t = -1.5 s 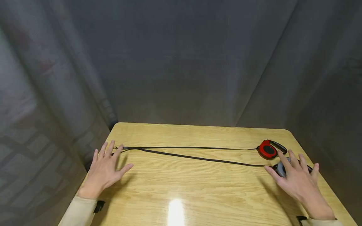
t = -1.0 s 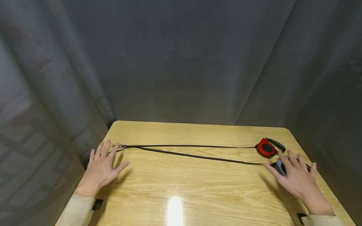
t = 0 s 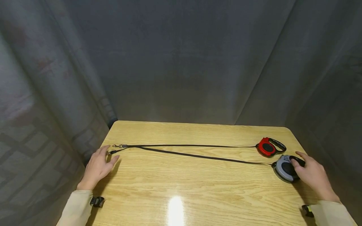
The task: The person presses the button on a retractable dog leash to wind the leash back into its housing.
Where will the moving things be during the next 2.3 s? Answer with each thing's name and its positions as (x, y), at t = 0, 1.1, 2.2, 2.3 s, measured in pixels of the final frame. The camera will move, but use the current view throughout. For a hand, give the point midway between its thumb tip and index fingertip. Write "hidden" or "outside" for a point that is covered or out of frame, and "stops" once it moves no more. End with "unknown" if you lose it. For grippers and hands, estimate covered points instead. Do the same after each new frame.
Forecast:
left hand: (114, 152) (115, 157) (108, 160) (107, 159)
right hand: (301, 155) (308, 162) stops

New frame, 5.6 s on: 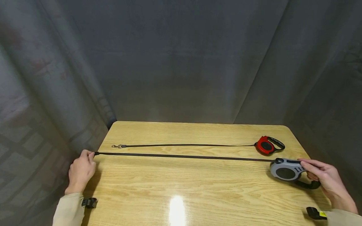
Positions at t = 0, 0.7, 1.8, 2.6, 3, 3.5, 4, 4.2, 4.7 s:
gray retractable dog leash: (290, 171) (290, 170) (286, 170) (284, 171) (282, 171) (280, 170) stops
left hand: (90, 156) (88, 158) (90, 157) (91, 157) (93, 157) (94, 156) (101, 154) (102, 154) (106, 155)
right hand: (305, 162) (305, 163) (301, 162) (300, 164) (299, 163) (297, 163) stops

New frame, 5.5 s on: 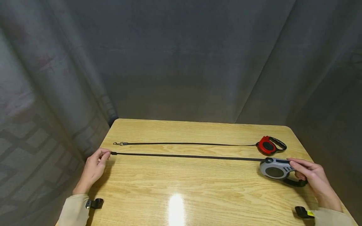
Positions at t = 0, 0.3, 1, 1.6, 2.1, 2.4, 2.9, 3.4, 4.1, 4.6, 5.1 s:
gray retractable dog leash: (279, 169) (279, 169) (276, 170) (274, 170) (269, 169) (269, 168) (269, 168) (268, 168) (267, 167) stops
right hand: (295, 163) (295, 162) (291, 163) (288, 162) (283, 161) (283, 161) (282, 161) (281, 161) (279, 160) (277, 159) (276, 159)

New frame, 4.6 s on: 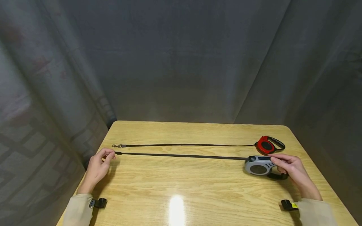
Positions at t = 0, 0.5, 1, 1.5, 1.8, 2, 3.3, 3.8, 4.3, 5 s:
gray retractable dog leash: (262, 167) (262, 166) (259, 167) (259, 167) (257, 168) (258, 168) (256, 168) (253, 169) (252, 170) (250, 170)
right hand: (274, 159) (274, 159) (271, 159) (270, 160) (269, 160) (269, 160) (267, 161) (264, 161) stops

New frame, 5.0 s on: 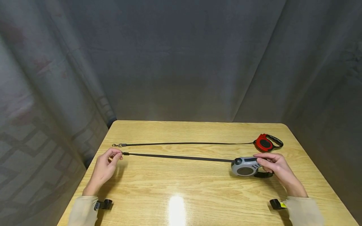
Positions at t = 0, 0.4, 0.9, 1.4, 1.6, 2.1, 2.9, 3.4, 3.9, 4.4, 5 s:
left hand: (120, 155) (121, 156) (121, 156) (122, 156) (123, 157) (124, 156) (125, 157) (126, 157) (128, 158) (130, 159) (131, 159)
right hand: (260, 160) (261, 160) (260, 160) (259, 160) (259, 160) (258, 159) (258, 160) (257, 160) (256, 160) (254, 161) (252, 161)

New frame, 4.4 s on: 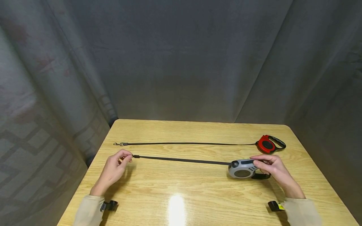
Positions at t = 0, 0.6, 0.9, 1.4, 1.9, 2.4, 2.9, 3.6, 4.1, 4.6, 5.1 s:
gray retractable dog leash: (245, 170) (244, 171) (243, 171) (243, 171) (244, 169) (244, 168) (242, 166) (240, 164) (239, 165) (238, 166) (236, 166)
right hand: (256, 162) (254, 163) (252, 163) (252, 163) (253, 162) (253, 160) (252, 159) (250, 157) (248, 157) (247, 158) (246, 158)

